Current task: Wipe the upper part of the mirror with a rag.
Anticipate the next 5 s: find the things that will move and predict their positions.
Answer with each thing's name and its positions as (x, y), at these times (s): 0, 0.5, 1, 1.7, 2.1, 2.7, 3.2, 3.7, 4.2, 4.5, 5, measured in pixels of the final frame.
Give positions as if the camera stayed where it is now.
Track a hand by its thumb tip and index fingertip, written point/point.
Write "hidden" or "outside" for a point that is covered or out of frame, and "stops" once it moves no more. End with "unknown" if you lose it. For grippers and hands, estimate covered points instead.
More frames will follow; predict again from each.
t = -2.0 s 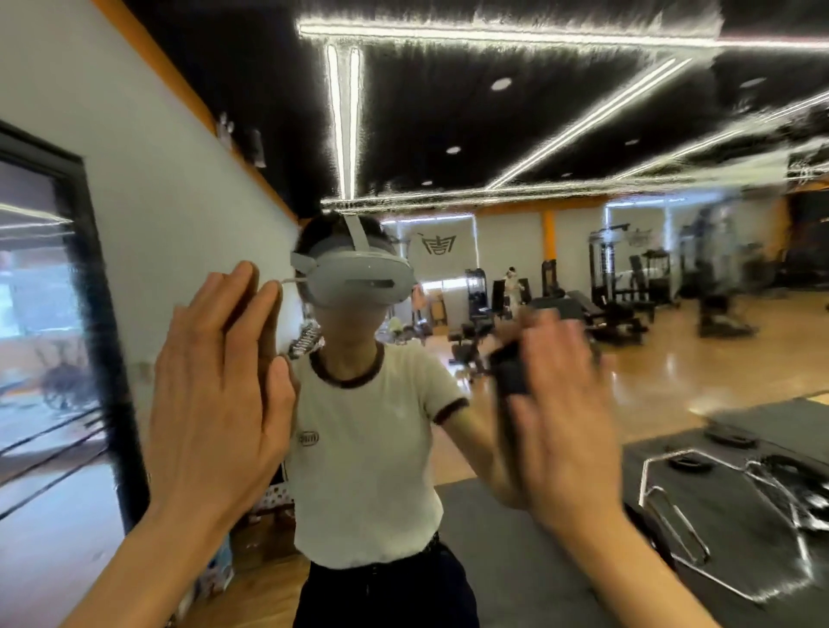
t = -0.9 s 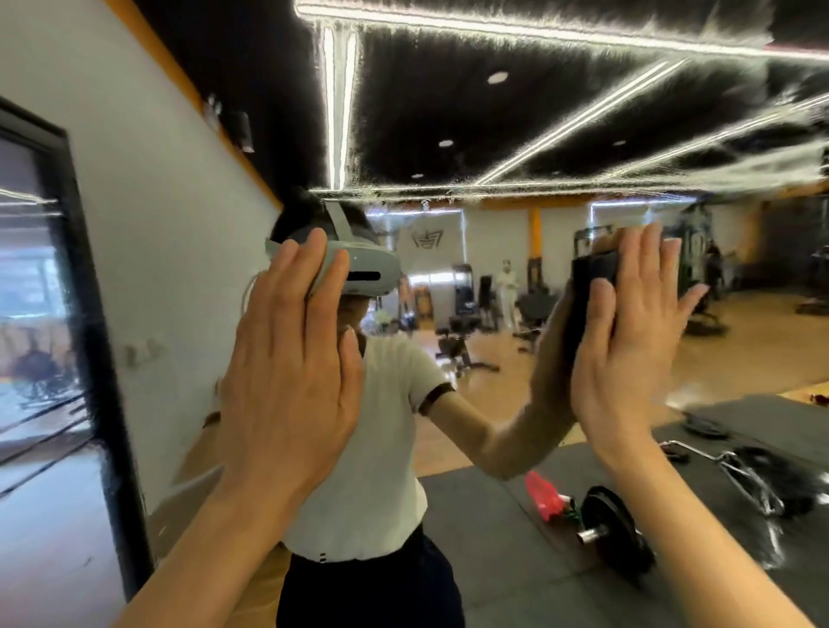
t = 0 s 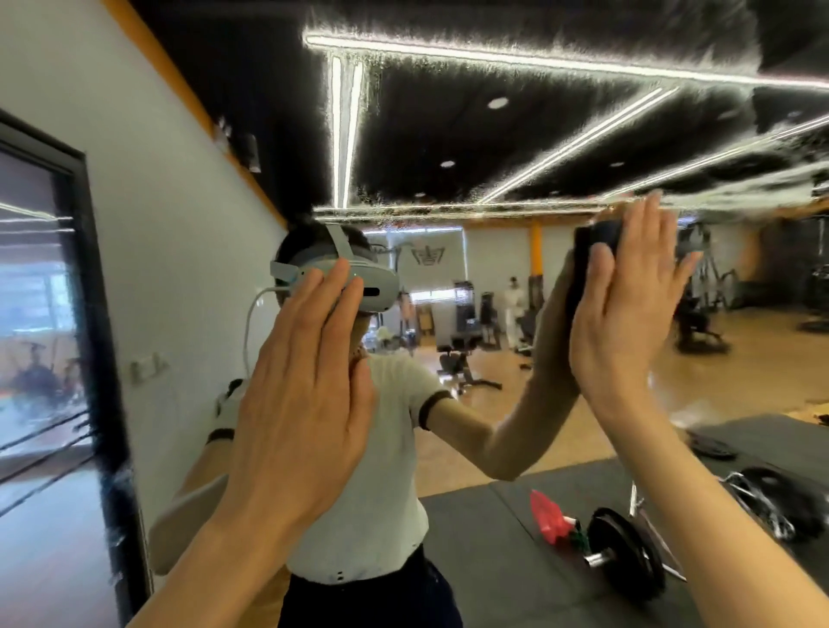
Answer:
dark folded rag: (611, 253) (610, 211) (565, 208) (364, 298) (410, 320) (317, 423) (333, 450) (332, 436) (291, 411) (253, 399) (183, 344)
left hand: (357, 351)/(340, 272) (291, 349)/(267, 271) (291, 346)/(266, 271) (238, 381)/(205, 301) (236, 379)/(207, 302) (237, 381)/(204, 301) (231, 380)/(203, 303) (233, 379)/(205, 303) (96, 415)/(69, 329) (92, 413)/(63, 331) (89, 414)/(61, 331)
right hand: (612, 243)/(651, 198) (610, 208)/(656, 164) (567, 206)/(615, 159) (346, 314)/(373, 242) (405, 333)/(432, 265) (302, 445)/(291, 379) (324, 475)/(329, 408) (338, 446)/(336, 385) (283, 426)/(287, 367) (246, 404)/(245, 343) (175, 364)/(199, 291)

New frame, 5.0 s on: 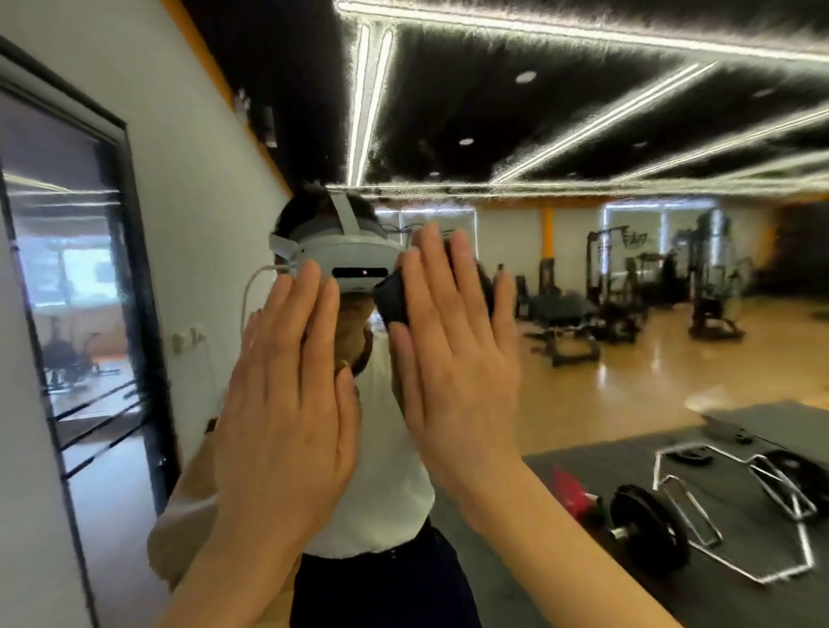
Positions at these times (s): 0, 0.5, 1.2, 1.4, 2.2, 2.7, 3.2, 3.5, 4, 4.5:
dark folded rag: (417, 293) (385, 237) (580, 188) (557, 212) (484, 363) (462, 413) (452, 436) (329, 442) (274, 412) (206, 355)
left hand: (336, 356)/(312, 276) (336, 357)/(310, 278) (335, 356)/(308, 273) (335, 357)/(310, 275) (267, 385)/(253, 297) (263, 388)/(249, 304) (252, 393)/(245, 308) (166, 409)/(135, 321) (161, 407)/(139, 321) (163, 404)/(129, 322)
right hand: (412, 311)/(431, 241) (374, 263)/(395, 178) (581, 197)/(618, 129) (555, 225)/(603, 165) (485, 390)/(492, 319) (464, 438)/(473, 367) (447, 466)/(462, 390) (350, 471)/(363, 397) (273, 439)/(287, 353) (165, 394)/(189, 298)

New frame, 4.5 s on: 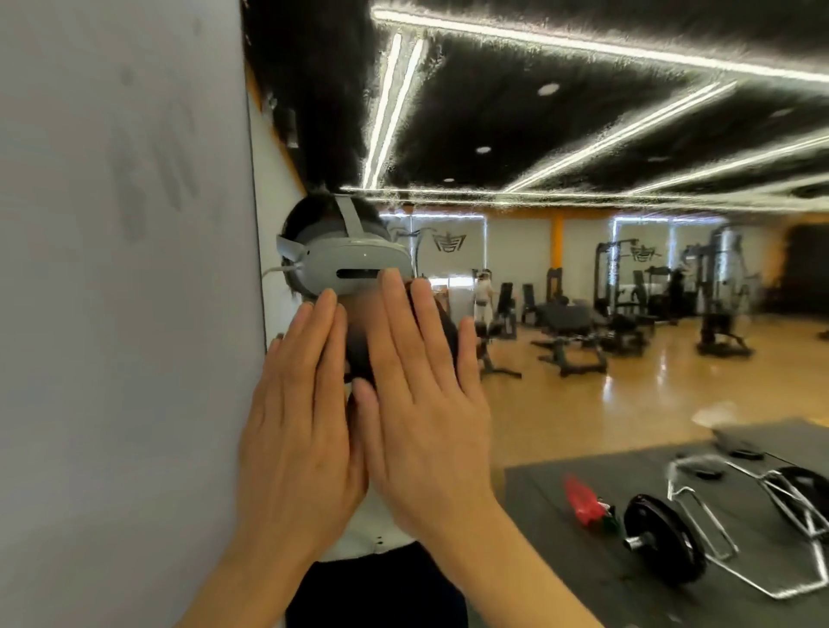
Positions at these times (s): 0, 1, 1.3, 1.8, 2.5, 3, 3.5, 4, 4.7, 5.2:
dark folded rag: (399, 334) (378, 269) (574, 289) (539, 287) (309, 256) (298, 288) (310, 386) (333, 412) (462, 483) (322, 504)
left hand: (356, 375)/(331, 303) (283, 396)/(276, 317) (275, 408)/(261, 322) (264, 409)/(254, 326) (247, 438)/(230, 356) (243, 433)/(226, 354) (233, 436)/(246, 361) (248, 501)/(252, 426) (261, 498)/(263, 426) (251, 498)/(260, 427)
right hand: (365, 366)/(385, 284) (357, 297)/(372, 215) (580, 293)/(627, 240) (541, 295)/(590, 241) (299, 274)/(323, 195) (286, 306)/(311, 231) (291, 408)/(320, 336) (337, 423)/(358, 350) (449, 499)/(509, 449) (300, 522)/(334, 462)

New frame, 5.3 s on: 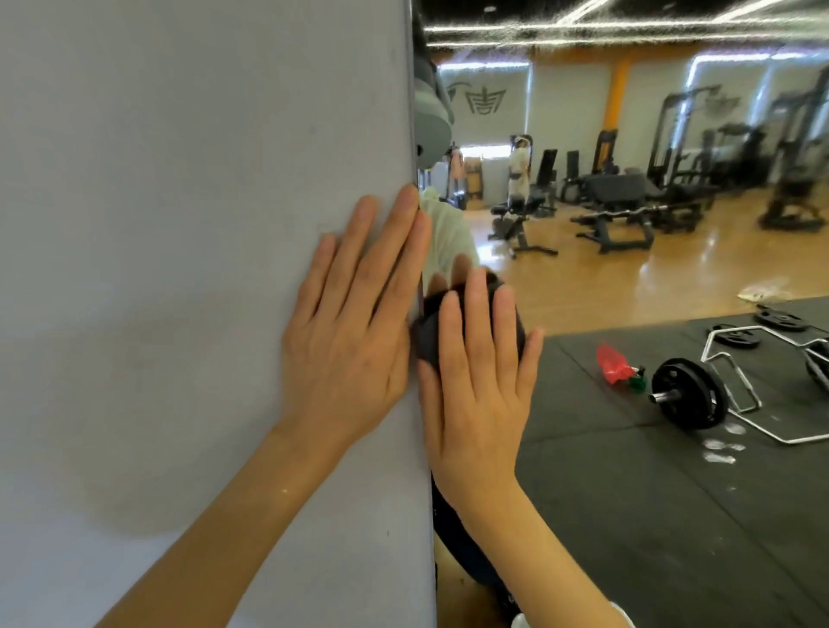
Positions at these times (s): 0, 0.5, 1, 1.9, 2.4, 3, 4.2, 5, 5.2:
dark folded rag: (460, 326) (574, 287) (643, 322) (617, 372) (719, 316) (750, 247) (749, 337) (658, 308) outside
left hand: (402, 278)/(402, 203) (401, 322)/(397, 250) (409, 326)/(400, 249) (415, 328)/(402, 250) (486, 341)/(481, 260) (562, 350)/(570, 279) (563, 353)/(575, 281) (562, 353)/(570, 277) (564, 354)/(557, 277)
right hand: (435, 345)/(466, 286) (577, 298)/(620, 239) (632, 319)/(679, 275) (606, 372)/(644, 326) (721, 318)/(760, 273) (745, 248)/(803, 192) (729, 340)/(765, 287) (616, 331)/(662, 264) outside

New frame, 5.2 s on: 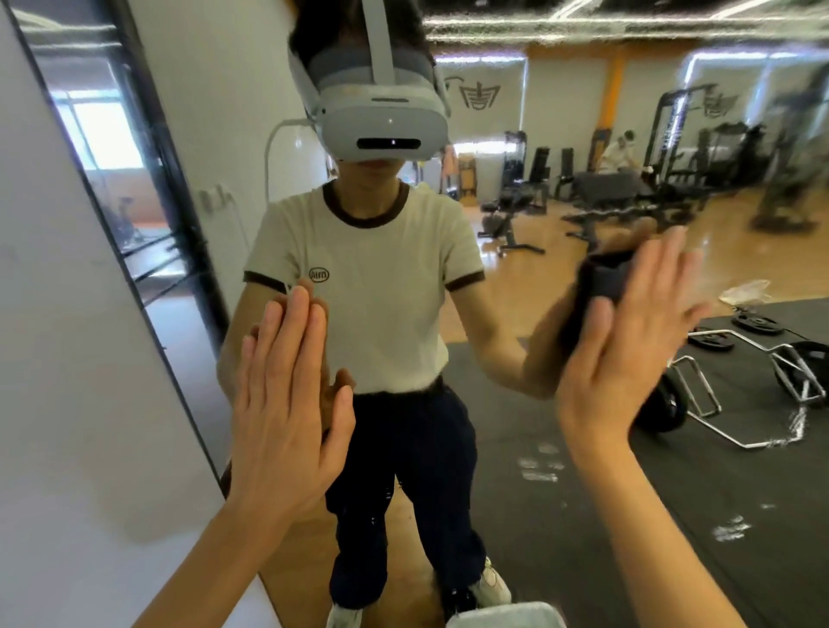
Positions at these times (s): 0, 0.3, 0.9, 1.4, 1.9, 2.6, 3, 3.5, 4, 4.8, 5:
dark folded rag: (614, 287) (469, 264) (650, 256) (696, 285) (717, 323) (639, 312) (751, 275) (788, 247) (821, 236) outside (787, 292)
left hand: (338, 374)/(305, 299) (423, 345)/(408, 268) (470, 329)/(451, 253) (471, 330)/(441, 257) (473, 329)/(453, 253) (589, 309)/(602, 231) (591, 310)/(595, 235) (583, 312)/(597, 234) (607, 314)/(614, 231) (669, 315)/(686, 240) (674, 314)/(687, 239)
right hand: (611, 280)/(658, 242) (436, 300)/(448, 234) (651, 262)/(693, 203) (692, 278)/(738, 223) (714, 312)/(759, 271) (609, 337)/(655, 275) (721, 285)/(797, 225) (765, 257)/outside (818, 240)/outside outside (781, 295)/outside

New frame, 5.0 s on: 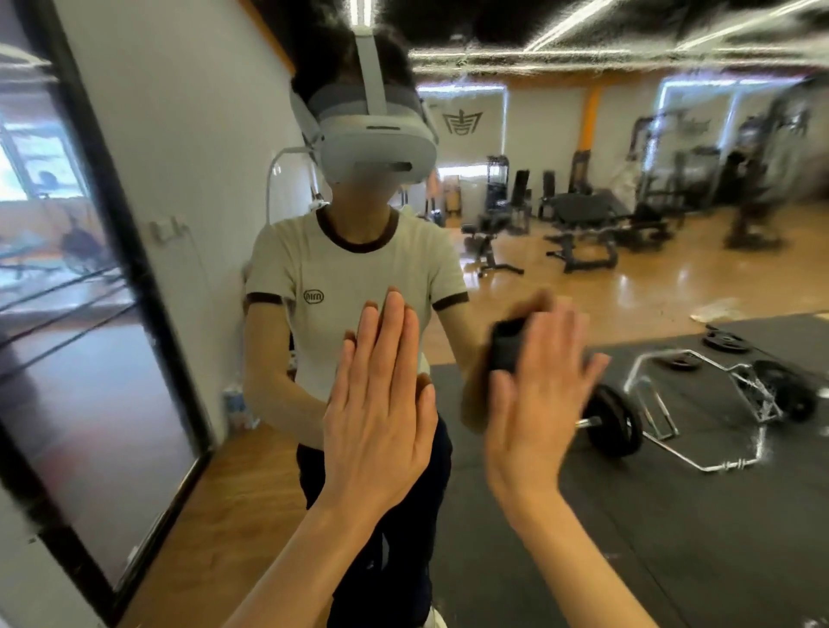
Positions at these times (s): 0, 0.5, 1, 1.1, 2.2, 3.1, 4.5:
dark folded rag: (521, 352) (591, 315) (665, 289) (566, 309) (605, 336) (704, 338) (665, 426)
left hand: (422, 374)/(401, 304) (427, 378)/(399, 307) (494, 388)/(487, 311) (511, 379)/(507, 308) (513, 377)/(494, 310) (502, 443)/(485, 385) (449, 472)/(412, 413)
right hand: (512, 356)/(558, 300) (592, 316)/(636, 275) (664, 288)/(719, 250) (556, 314)/(590, 255) (574, 360)/(603, 304) (670, 356)/(694, 302) (659, 429)/(695, 383)

